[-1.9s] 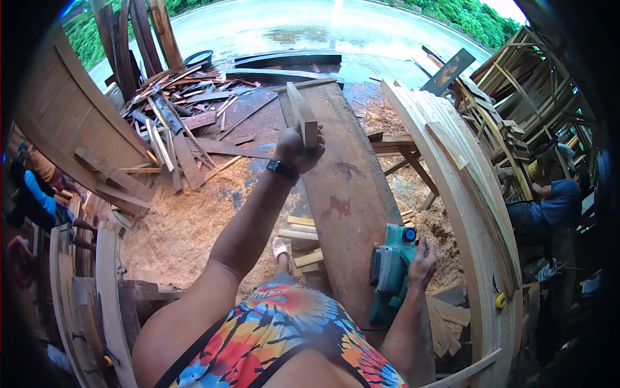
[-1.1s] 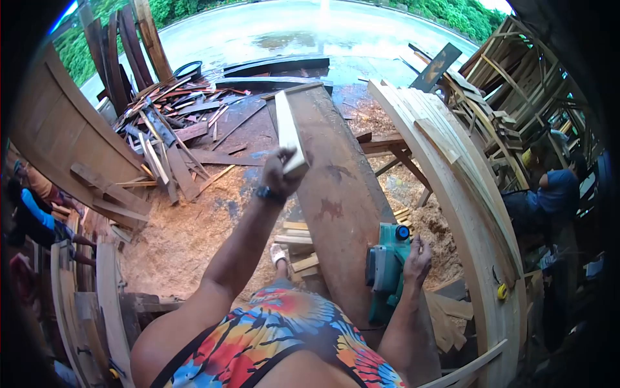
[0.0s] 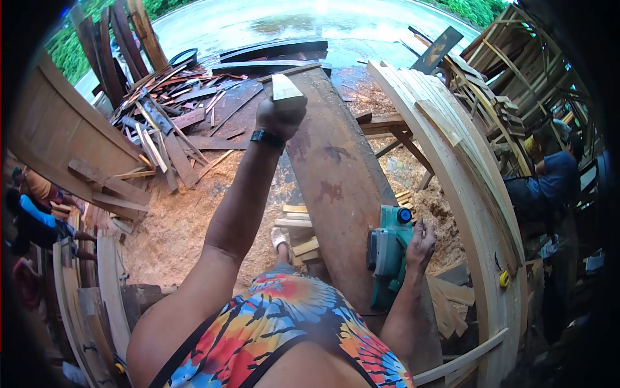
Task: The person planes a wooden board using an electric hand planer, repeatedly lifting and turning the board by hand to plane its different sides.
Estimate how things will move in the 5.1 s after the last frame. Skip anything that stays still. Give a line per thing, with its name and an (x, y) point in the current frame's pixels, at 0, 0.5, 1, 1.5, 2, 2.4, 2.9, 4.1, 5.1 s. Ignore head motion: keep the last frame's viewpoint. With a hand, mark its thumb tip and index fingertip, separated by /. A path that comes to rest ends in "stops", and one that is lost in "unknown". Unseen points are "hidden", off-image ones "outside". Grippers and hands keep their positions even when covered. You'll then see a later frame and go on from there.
pale wooden board: (284, 88) (286, 87) (289, 121) (294, 134) (295, 135) (294, 139) (293, 142) (292, 89) (297, 135)
left hand: (279, 90)/(291, 89) (279, 87)/(290, 86) (280, 137)/(299, 130) (303, 158)/(308, 159) (304, 160)/(309, 162) (306, 169)/(308, 166) (309, 182)/(303, 172) (283, 87)/(288, 88) (301, 163)/(306, 169)

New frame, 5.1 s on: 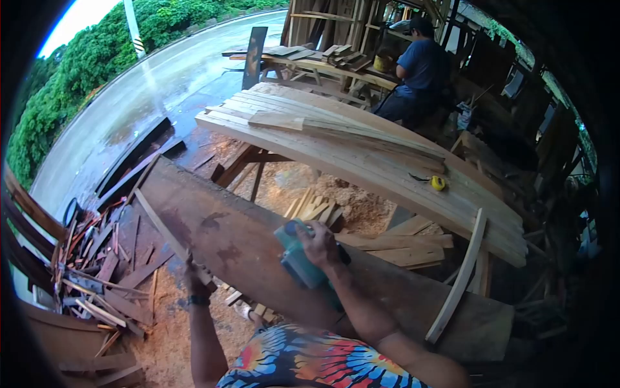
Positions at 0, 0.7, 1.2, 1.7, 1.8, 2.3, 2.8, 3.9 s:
pale wooden board: (170, 236) (161, 230) (140, 211) (136, 212) (135, 213) (142, 207) (153, 213) (181, 237)
teal electric hand planer: (308, 258) (308, 258) (308, 258) (308, 258) (308, 258) (308, 258) (308, 258) (286, 266)
left hand: (187, 255)/(197, 255) (162, 247)/(173, 235) (129, 218)/(134, 210) (130, 213)/(133, 210) (131, 213)/(132, 210) (133, 214)/(138, 204) (149, 220)/(153, 212) (200, 259)/(189, 266)
right hand: (298, 225)/(306, 223) (298, 227)/(303, 224) (300, 226)/(305, 224) (303, 225)/(309, 219) (301, 226)/(308, 221) (301, 226)/(304, 225) (301, 231)/(307, 224) (286, 252)/(287, 256)

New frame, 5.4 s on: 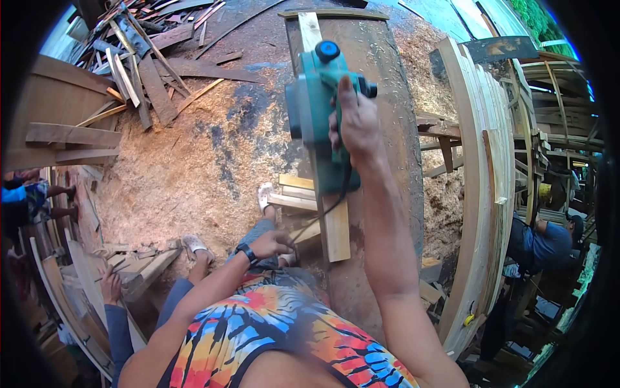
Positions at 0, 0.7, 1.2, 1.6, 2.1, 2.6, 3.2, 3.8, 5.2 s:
pale wooden board: (325, 136) (325, 136) (325, 136) (325, 136) (325, 136) (325, 136) (327, 132) (359, 106) (305, 53)
teal electric hand planer: (326, 112) (328, 121) (345, 253) (339, 189) (310, 57) (337, 143) (385, 323) (385, 326) (389, 326)
left hand: (289, 251)/(292, 246) (262, 237)/(259, 240) (279, 252)/(275, 255) (267, 234)/(267, 237) (270, 208)/(273, 213) (266, 259)/(254, 259) (353, 237)/(313, 209) (392, 333)/(391, 269) (372, 335)/(363, 260)
right hand: (345, 79)/(334, 107) (344, 84)/(334, 116) (361, 294)/(347, 283) (353, 190)/(343, 204) (313, 1)/(310, 35) (335, 156)/(341, 144) (411, 333)/(395, 328) (412, 332)/(395, 329) (411, 333)/(395, 333)

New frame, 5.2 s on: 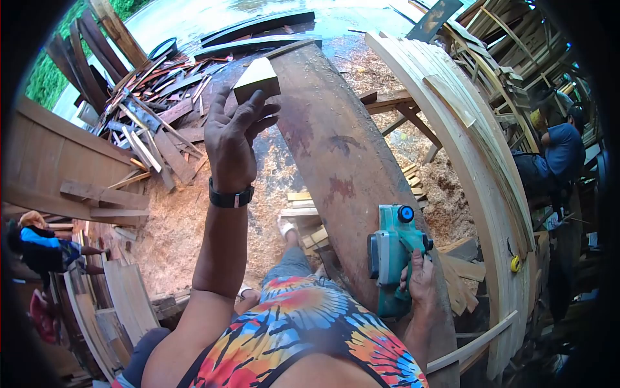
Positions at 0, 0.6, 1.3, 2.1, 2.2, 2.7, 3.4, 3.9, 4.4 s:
pale wooden board: (258, 78) (298, 134) (314, 145) stops
teal electric hand planer: (397, 256) (394, 255) (347, 212) (295, 130) (287, 115) (259, 72) (320, 178) (304, 145) (261, 72)
left hand: (252, 99)/(246, 83) (325, 212)/(306, 180) (306, 237)/(309, 222) (319, 263)/(337, 258) (311, 247)/(323, 245) (285, 199)/(289, 196) (285, 246)/(283, 243) (282, 238)/(283, 236) (270, 182)/(269, 188)
right hand: (419, 247)/(409, 263) (420, 250)/(406, 255) (369, 216)/(362, 229) (301, 132)/(311, 152) (291, 114)/(300, 134) (252, 43)/(259, 58) (338, 191)/(337, 205) (314, 150)/(318, 166) (255, 48)/(262, 65)

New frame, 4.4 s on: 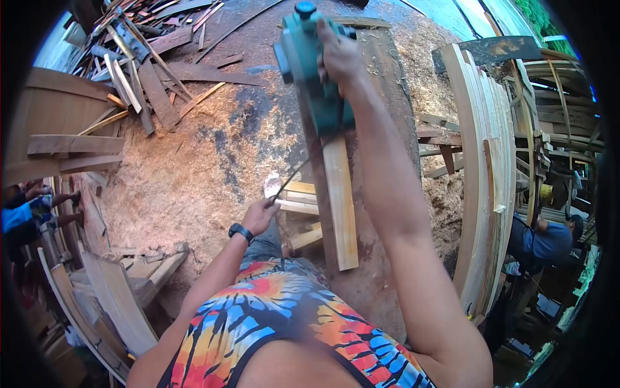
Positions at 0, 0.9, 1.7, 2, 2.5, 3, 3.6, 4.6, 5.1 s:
pale wooden board: (333, 141) (333, 141) (333, 141) (333, 141) (336, 166) (332, 195) (395, 232) (413, 235) (394, 241)
teal electric hand planer: (315, 70) (354, 269) (314, 63) (333, 87) (390, 302) (391, 323) stops
left hand: (278, 205)/(274, 207) (289, 273)/(289, 268) (276, 205)/(278, 207) (263, 205)/(266, 218) (354, 238)/(315, 203) (349, 250)/(335, 228) (405, 354)/(413, 308) (422, 356)/(432, 314) (370, 354)/(386, 312)
right hand: (320, 23)/(320, 55) (369, 314)/(359, 296) (316, 18)/(314, 44) (336, 64)/(328, 75) (409, 319)/(394, 311) (410, 331)/(397, 321) stops

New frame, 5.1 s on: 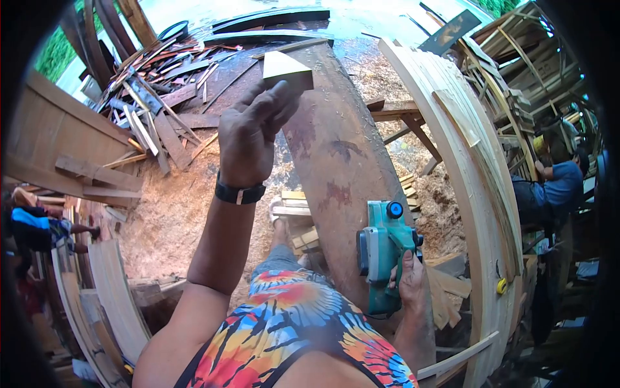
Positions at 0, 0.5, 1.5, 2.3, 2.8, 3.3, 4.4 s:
pale wooden board: (285, 69) (281, 69) (305, 149) (296, 126) stops
teal electric hand planer: (388, 254) (390, 253) (370, 245) (313, 199) (287, 120) (280, 99) (283, 107)
left hand: (269, 93)/(279, 80) (268, 91)/(278, 84) (317, 218)/(304, 190) (311, 278)/(320, 277) (293, 246)/(295, 246) (273, 216)/(271, 219) (272, 207)/(273, 213)
right hand: (410, 251)/(395, 255) (409, 251)/(395, 252) (401, 245)/(383, 249) (324, 211)/(325, 225) (288, 103)/(294, 123) (277, 69)/(280, 89) (283, 92)/(290, 112)

